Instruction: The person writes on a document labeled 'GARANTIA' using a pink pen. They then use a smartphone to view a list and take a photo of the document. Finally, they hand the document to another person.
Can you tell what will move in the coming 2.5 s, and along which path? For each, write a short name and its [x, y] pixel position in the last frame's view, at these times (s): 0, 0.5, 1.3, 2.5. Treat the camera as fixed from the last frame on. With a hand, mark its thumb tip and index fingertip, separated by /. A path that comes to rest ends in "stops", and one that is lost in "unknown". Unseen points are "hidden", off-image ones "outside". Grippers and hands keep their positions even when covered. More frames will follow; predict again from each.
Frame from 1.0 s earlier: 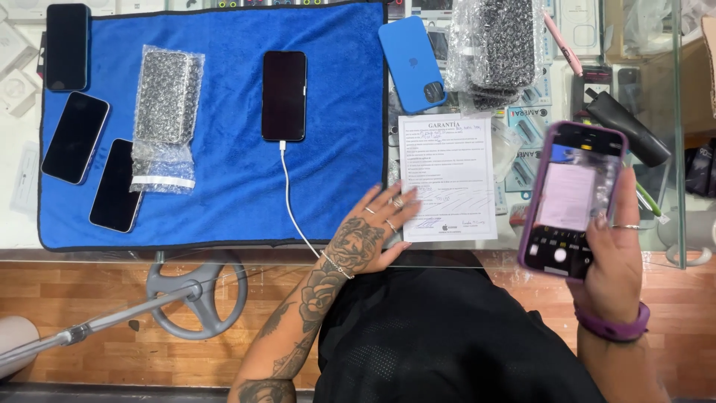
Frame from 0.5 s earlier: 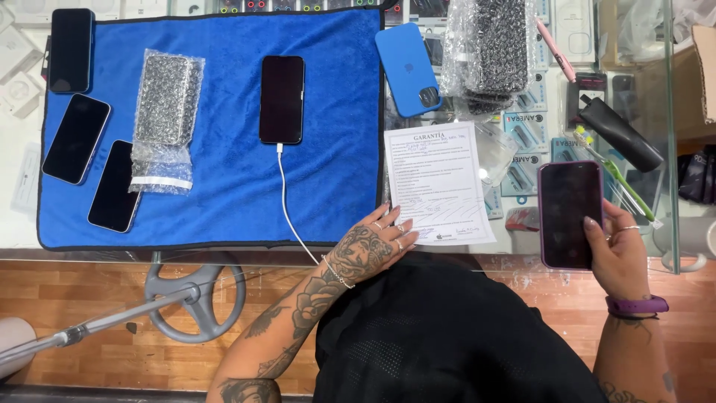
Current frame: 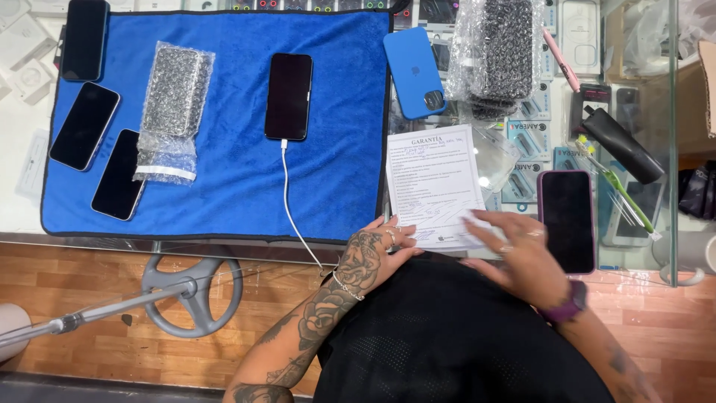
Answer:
filled-in white GARANTIA sheet: [436, 189] [452, 188] [712, 152] [576, 140]
white GARANTIA copy sheet: hidden [438, 208] [440, 228] [419, 217]
left hand: [421, 252]/[414, 246] [426, 240]/[421, 222] [425, 273]/[424, 195] [490, 182]/[521, 154]
right hand: [466, 259]/[462, 225] [496, 195]/[488, 193] [687, 181]/[683, 178] [503, 192]/[503, 167]

